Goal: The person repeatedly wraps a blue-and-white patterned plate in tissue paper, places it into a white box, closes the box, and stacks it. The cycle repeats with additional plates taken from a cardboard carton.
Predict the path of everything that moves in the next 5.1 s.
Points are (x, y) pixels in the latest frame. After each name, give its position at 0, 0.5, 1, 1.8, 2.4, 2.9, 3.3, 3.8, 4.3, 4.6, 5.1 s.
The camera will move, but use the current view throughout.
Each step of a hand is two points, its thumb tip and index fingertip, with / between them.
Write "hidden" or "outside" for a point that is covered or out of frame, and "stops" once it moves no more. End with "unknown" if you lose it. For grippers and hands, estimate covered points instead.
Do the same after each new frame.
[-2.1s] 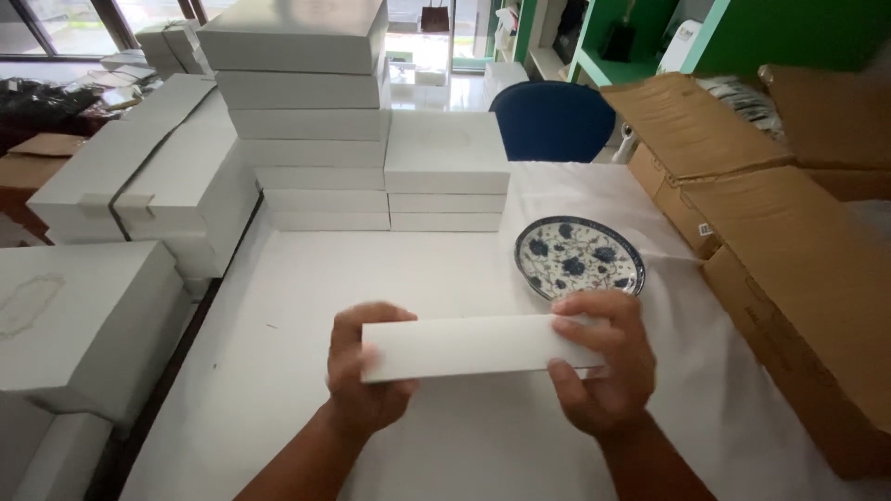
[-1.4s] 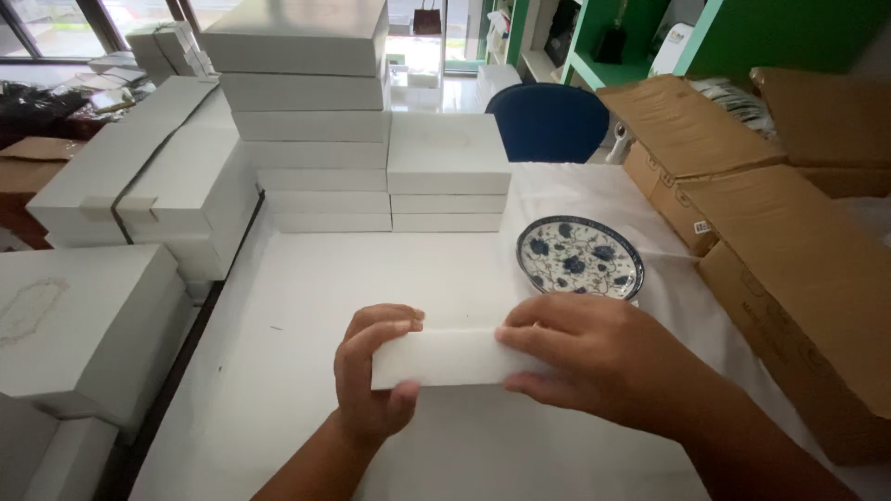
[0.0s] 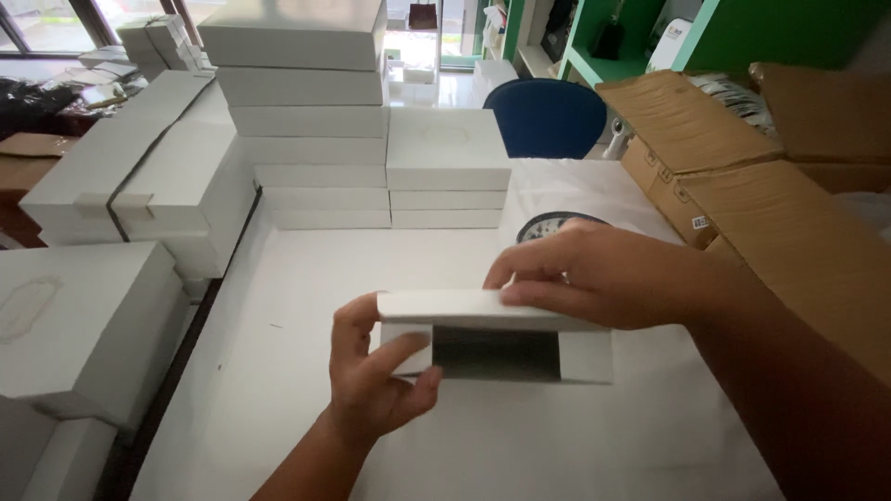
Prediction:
white box with gold emblem: (494, 348) (490, 361) (475, 338) (478, 347) (439, 297) (455, 296) (457, 303) (469, 312) (483, 339) (482, 347) (489, 339)
blue-and-white floral plate: (568, 234) (568, 234) (568, 234) (568, 234) (594, 257) (685, 340) (694, 344) (684, 367) (678, 385) (684, 384) hidden
white tissue liner: hidden hidden hidden hidden (588, 309) (642, 331) (633, 329) (617, 333) hidden hidden hidden
left hand: (433, 364)/(423, 335) (447, 366)/(428, 305) (446, 353)/(409, 290) (353, 413)/(412, 308) (422, 415)/(388, 296) (548, 420)/(493, 316) (568, 425)/(528, 337) (589, 456)/(544, 374) (512, 402)/(506, 414) (420, 341)/(401, 316) (425, 346)/(415, 318)
right hand: (506, 301)/(490, 307) (508, 299)/(490, 300) (513, 335)/(578, 265) (650, 272)/(619, 285) (622, 273)/(625, 265) (685, 381)/(703, 352) (691, 367)/(705, 353) (671, 361)/(669, 327) (615, 363)/(611, 318) (612, 361)/(617, 312) (604, 333)/(590, 310)

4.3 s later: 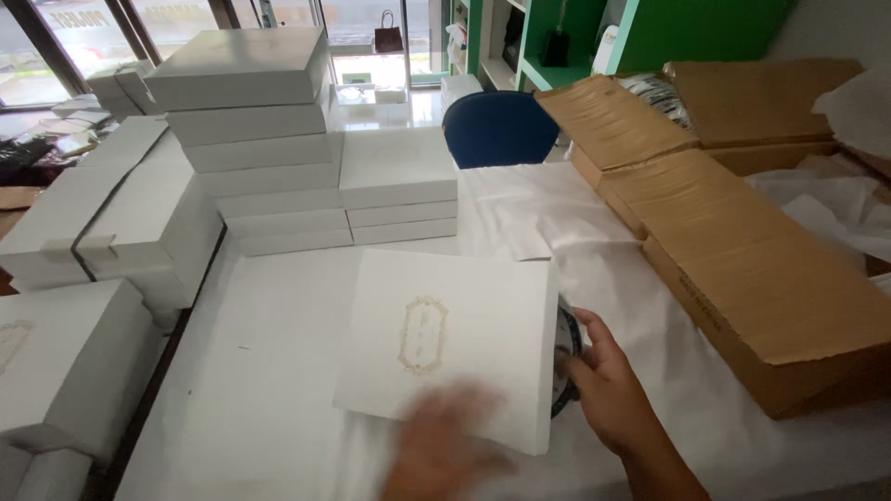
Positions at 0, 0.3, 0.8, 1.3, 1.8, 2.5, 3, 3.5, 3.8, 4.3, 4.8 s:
white box with gold emblem: (443, 341) (439, 348) (440, 339) (451, 343) (442, 389) (450, 305) (445, 301) (446, 315) (430, 311) stops
blue-and-white floral plate: (560, 355) (560, 352) hidden hidden hidden (438, 295) (429, 285) (429, 326) (413, 313) hidden hidden
left hand: (472, 396)/(469, 409) (376, 347)/(363, 326) (380, 351)/(375, 327) (386, 356)/(386, 332) (377, 392)/(412, 385) (323, 338)/(312, 280) (381, 314)/(357, 267) (362, 334)/(356, 316) (354, 332)/(303, 286) (332, 328)/(343, 306) (355, 330)/(343, 318)
right hand: (561, 350)/(557, 310) (557, 349)/(562, 303) (541, 323)/(531, 303) (516, 346)/(499, 332) (494, 361)/(505, 259) (468, 334)/(489, 312) (463, 324)/(535, 251) (507, 305)/(545, 273) (531, 291)/(543, 246) (519, 297)/(495, 282) (527, 301)/(495, 286)

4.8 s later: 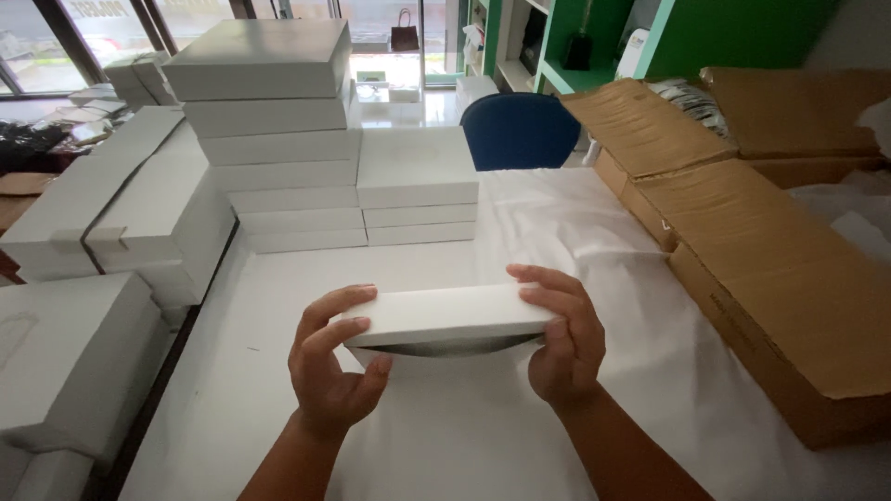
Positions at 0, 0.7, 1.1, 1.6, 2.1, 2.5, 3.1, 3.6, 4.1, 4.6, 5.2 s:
white box with gold emblem: (448, 323) (449, 326) (446, 319) (448, 323) (450, 323) (449, 323) (437, 323) (472, 336) (457, 413) (460, 390) (451, 127)
left hand: (372, 338)/(361, 325) (400, 367)/(365, 325) (398, 352)/(383, 322) (418, 355)/(406, 328) (413, 350)/(407, 333) (414, 346)/(407, 342) (417, 323)/(417, 321) (424, 357)/(391, 366) (394, 466)/(326, 370) (393, 444)/(376, 382) (343, 307)/(352, 324)
right hand: (560, 315)/(524, 297) (502, 358)/(525, 315) (497, 341)/(515, 313) (485, 344)/(515, 325) (490, 342)/(522, 332) (488, 339)/(499, 337) (456, 334)/(442, 336) (540, 350)/(580, 331) (590, 386)/(505, 398) (537, 424)/(522, 391) (498, 120)/(512, 129)

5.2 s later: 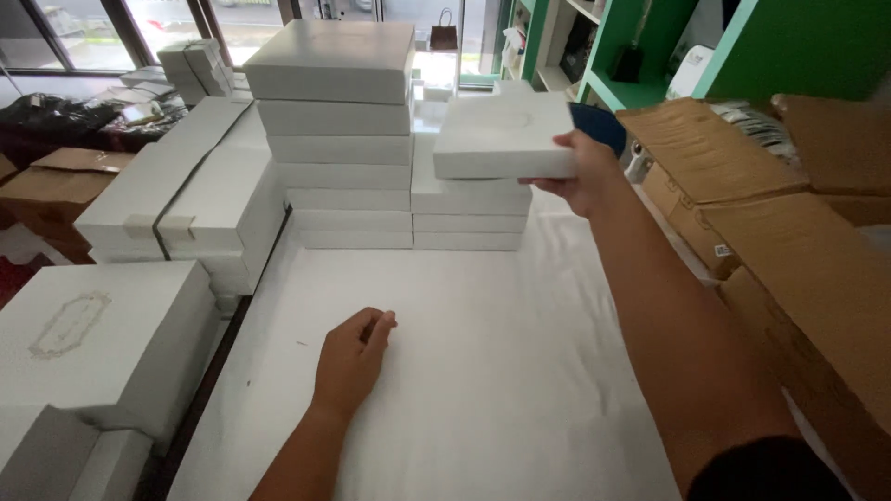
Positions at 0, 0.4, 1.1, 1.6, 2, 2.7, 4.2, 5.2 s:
white box with gold emblem: (504, 136) (474, 145) (466, 150) stops
white box with gold emblem: (39, 456) (39, 456) (39, 456) (39, 456) outside (361, 352) (411, 309) (375, 317)
left hand: (389, 311)/(394, 328) (392, 316)/(387, 341) (391, 323)/(388, 334) (388, 332)/(392, 332) (375, 325)/(375, 325) (399, 313)/(409, 305) (361, 345)/(323, 325) (450, 432)/(443, 344)
right hand: (556, 133)/(566, 142) (520, 142)/(523, 150) (511, 155)/(517, 174) (408, 193)/(447, 192) outside (421, 345)/(408, 322) (497, 341)/(516, 277) (720, 235)/(689, 187)

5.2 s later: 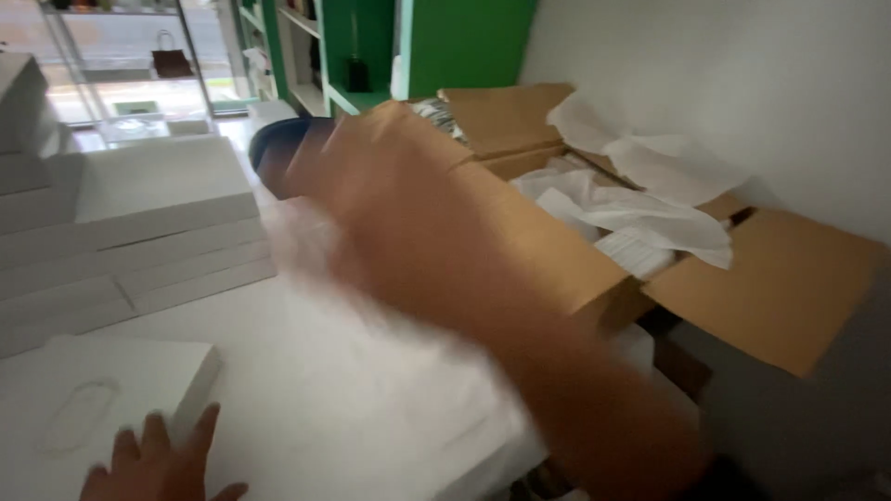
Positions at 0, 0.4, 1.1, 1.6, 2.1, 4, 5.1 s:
white box with gold emblem: (91, 417) (45, 433) stops
blue-and-white floral plate: hidden hidden hidden hidden (583, 227) (571, 12) (298, 403)
blue-and-white floral plate: hidden hidden hidden hidden (590, 233) (580, 14) (289, 407)
crumpled white packing tissue: (626, 216) (626, 216) (552, 192) stops
left hand: (247, 495)/(212, 406) (335, 422)/(328, 397) (320, 433)/(326, 420) (315, 439)/(325, 423) (311, 433)/(323, 420) (313, 419)/(322, 392) (220, 390)/(234, 412)
right hand: (320, 218)/(285, 183) (656, 218)/(668, 200) (541, 211)/(547, 214) (619, 245)/(615, 246) (578, 205)/(588, 216) (656, 69)/(693, 37) (294, 472)/(312, 465)

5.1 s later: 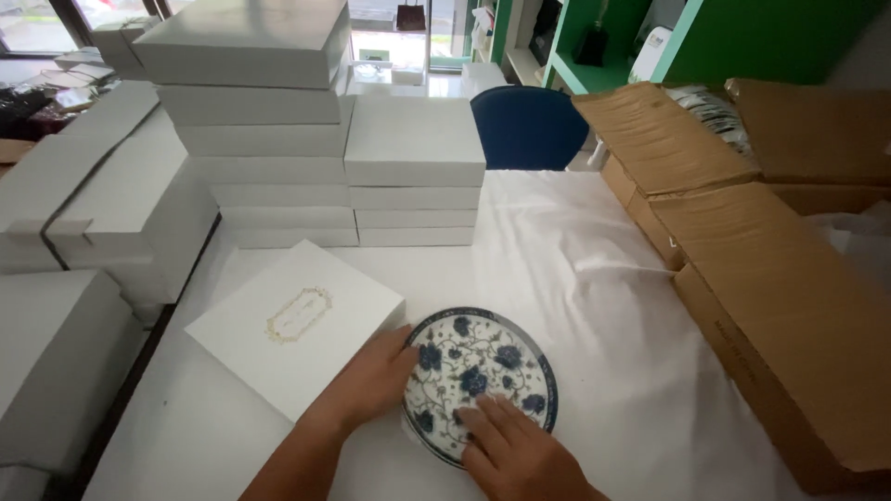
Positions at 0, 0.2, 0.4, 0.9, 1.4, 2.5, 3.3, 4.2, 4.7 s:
blue-and-white floral plate: (479, 385) (475, 384) (474, 388) (470, 371) (494, 325) (568, 270) stops
translucent tissue sheet: hidden hidden hidden hidden (479, 411) (478, 388) (470, 359) (461, 344) (467, 361)
left hand: (418, 343)/(424, 367) (421, 344)/(410, 365) (417, 349)/(403, 359) (426, 324)/(434, 313) (427, 331)/(476, 348) (423, 362)/(412, 317) (412, 325)/(412, 320) (396, 298)/(405, 371) (412, 392)/(383, 387)
right hand: (459, 449)/(475, 451) (458, 444)/(476, 420) (468, 340)/(473, 313) (479, 308)/(485, 302) (563, 263)/(544, 275) (613, 264)/(621, 272) (528, 308)/(535, 312) (522, 402)/(526, 404) (539, 416)/(547, 415)

